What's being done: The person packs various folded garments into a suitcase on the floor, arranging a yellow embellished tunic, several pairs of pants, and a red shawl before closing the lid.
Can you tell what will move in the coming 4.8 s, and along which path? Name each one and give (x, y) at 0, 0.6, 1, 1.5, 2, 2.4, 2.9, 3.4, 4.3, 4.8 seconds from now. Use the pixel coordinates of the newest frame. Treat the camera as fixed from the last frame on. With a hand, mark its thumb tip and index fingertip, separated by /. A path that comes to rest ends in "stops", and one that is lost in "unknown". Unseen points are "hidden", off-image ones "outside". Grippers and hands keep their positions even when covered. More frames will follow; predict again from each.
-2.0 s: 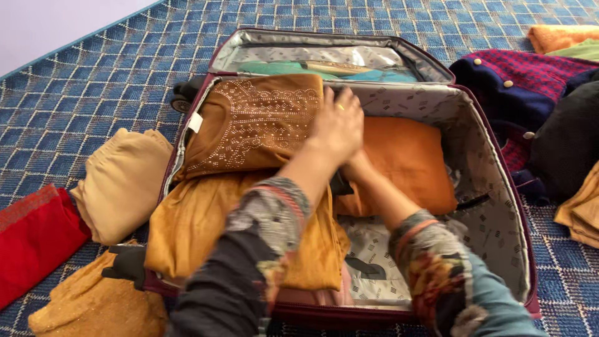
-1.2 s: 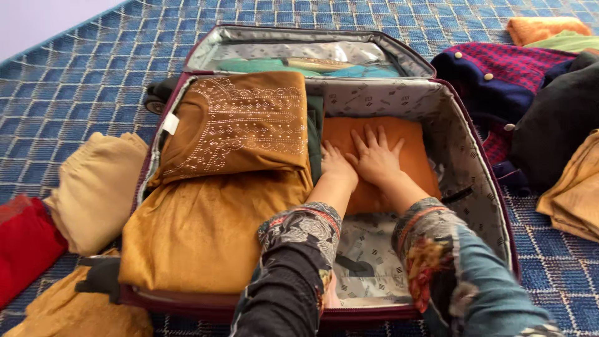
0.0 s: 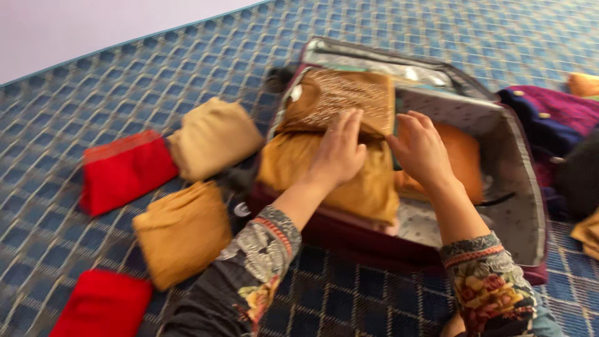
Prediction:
fuzzy mustard folded garment: (183, 234) (183, 234) (194, 227) (188, 232) (212, 178) (366, 159) (461, 148) (443, 182) (528, 142) (491, 137)
orange folded garment: (449, 164) (449, 164) (449, 164) (449, 164) (449, 164) (449, 164) (449, 164) (449, 164) (411, 160) (416, 154)
left hand: (361, 145)/(356, 110) (201, 206)/(180, 186) (186, 230)/(153, 233) (156, 222)/(172, 225) (168, 193)/(181, 171) (330, 160)/(326, 142) (416, 145)/(418, 143) (415, 153)/(425, 156) (472, 188)/(470, 180) (452, 190)/(458, 173)
right hand: (389, 139)/(399, 117) (196, 216)/(191, 197) (209, 229)/(221, 203) (198, 227)/(209, 223) (238, 189)/(244, 163) (395, 173)/(402, 139) (466, 178)/(492, 144) (484, 187)/(463, 173) (526, 150)/(526, 143) (497, 151)/(514, 145)

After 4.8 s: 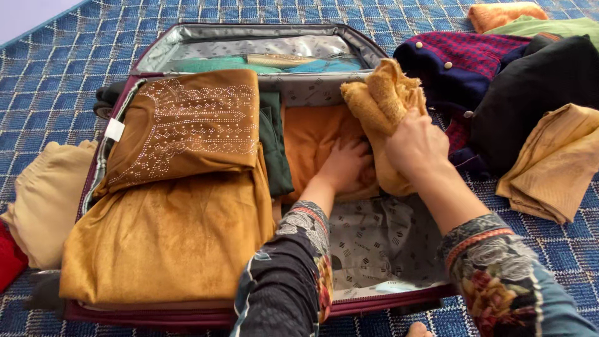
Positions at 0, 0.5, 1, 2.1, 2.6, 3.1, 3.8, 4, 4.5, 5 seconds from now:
fuzzy mustard folded garment: (388, 117) (378, 135) (375, 135) (382, 144) (383, 139) (382, 144) (380, 146) (379, 144) (383, 141) (391, 159)
left hand: (368, 183)/(371, 161) (366, 186)/(370, 159) (373, 194)/(366, 160) (366, 191)/(367, 170) (355, 173)/(351, 155) (350, 175)/(347, 143) (349, 176)/(355, 149) (348, 177)/(354, 149) (340, 194)/(346, 164) (329, 194)/(328, 164)
right hand: (397, 133)/(414, 120) (387, 148)/(398, 143) (375, 147)/(391, 132) (365, 147)/(367, 135) (364, 143)/(367, 131) (357, 156)/(361, 131) (369, 166)/(361, 144) (369, 168)/(360, 143) (369, 178)/(360, 152) (340, 187)/(351, 184)

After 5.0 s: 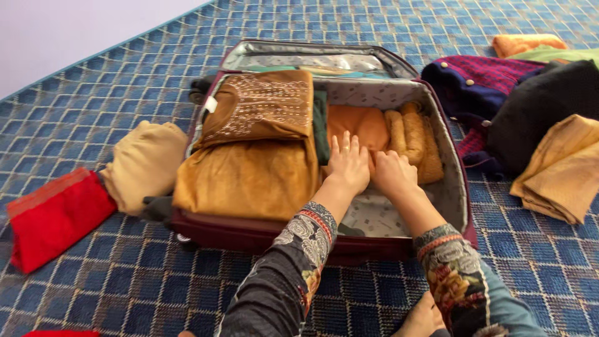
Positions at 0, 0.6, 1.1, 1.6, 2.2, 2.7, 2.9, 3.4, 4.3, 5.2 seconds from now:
beige folded pants: (143, 166) (143, 166) (143, 166) (143, 166) (143, 166) (143, 166) (143, 166) (155, 164) (48, 242) (232, 157)
left hand: (359, 169)/(360, 146) (300, 169)/(299, 142) (237, 185)/(226, 157) (180, 206)/(165, 184) (157, 223)/(140, 205) (129, 238)/(115, 223) (132, 234)/(119, 219) (139, 232)/(137, 219) (71, 230)/(101, 204) (230, 171)/(264, 142)
right hand: (369, 163)/(378, 163) (311, 170)/(318, 158) (249, 180)/(251, 167) (189, 206)/(184, 192) (138, 230)/(131, 217) (122, 244)/(107, 232) (139, 229)/(124, 211) (167, 198)/(156, 183) (107, 287)/(71, 276) (231, 222)/(223, 127)

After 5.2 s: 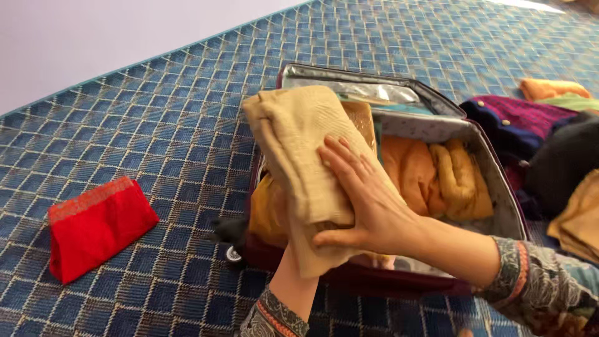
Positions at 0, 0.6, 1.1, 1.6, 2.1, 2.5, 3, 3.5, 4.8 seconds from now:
beige folded pants: (318, 173) (425, 156) (438, 179) (440, 197) (462, 187) (511, 141) (441, 184) (488, 181) (429, 155)
left hand: (309, 187)/(337, 160) (358, 169)/(390, 154) (320, 178)/(347, 164) (360, 182)/(385, 167) (382, 157)/(401, 152) (403, 164)/(418, 163) (399, 154)/(426, 144) (398, 166)/(411, 167) (397, 169)/(390, 138)
right hand: (319, 239)/(325, 145) (451, 163)/(444, 135) (524, 162)/(502, 147) (452, 191)/(439, 169) (505, 176)/(483, 169) (476, 182)/(482, 165) (474, 178)/(479, 160) (514, 186)/(503, 186) (451, 163)/(464, 136)

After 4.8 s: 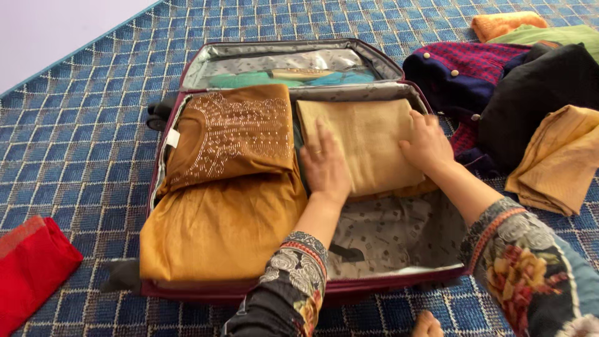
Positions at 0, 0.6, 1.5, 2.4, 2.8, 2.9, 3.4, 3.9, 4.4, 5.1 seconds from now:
beige folded pants: (363, 145) (366, 145) (362, 144) (364, 147) (363, 147) (363, 148) (367, 157) stops
left hand: (339, 161)/(324, 128) (312, 133)/(312, 119) (337, 135)/(323, 120) (345, 150)/(325, 130) (346, 150)/(323, 130) (345, 151)/(324, 131) (342, 176)/(331, 159) (281, 171)/(271, 139) (201, 175)/(191, 157) (227, 214)/(184, 206)
right hand: (400, 142)/(409, 110) (319, 143)/(319, 119) (346, 139)/(349, 116) (355, 153)/(359, 128) (355, 153)/(358, 128) (354, 153)/(359, 129) (353, 167)/(353, 146) (294, 167)/(283, 135) (232, 194)/(224, 162) (233, 195)/(224, 162)

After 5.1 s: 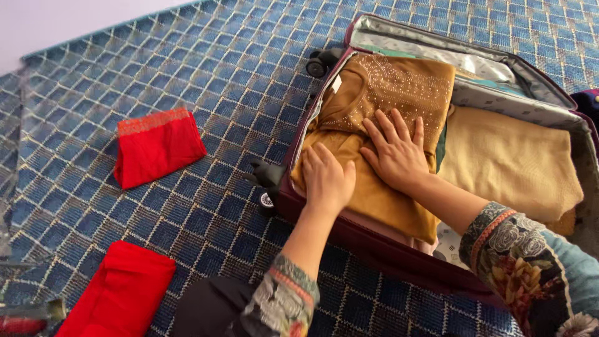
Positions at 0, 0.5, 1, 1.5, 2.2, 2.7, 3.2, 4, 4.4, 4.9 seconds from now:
red shawl with patterned border: (159, 147) (159, 147) (159, 147) (159, 147) (159, 147) (159, 147) (172, 146) (167, 177) (87, 223) (128, 171)
left hand: (351, 164)/(315, 143) (334, 150)/(311, 133) (365, 197)/(345, 152) (299, 153)/(296, 125) (150, 179)/(136, 169) (137, 184)/(134, 177) (156, 194)/(160, 187) (153, 185)/(167, 163) (74, 210)/(89, 180) (102, 178)/(127, 149)
right hand: (363, 150)/(367, 118) (362, 152)/(367, 118) (363, 154)/(369, 118) (319, 163)/(313, 125) (170, 182)/(149, 160) (177, 176)/(159, 156) (182, 158)/(162, 152) (190, 194)/(156, 169) (161, 195)/(157, 167) (168, 124)/(167, 132)

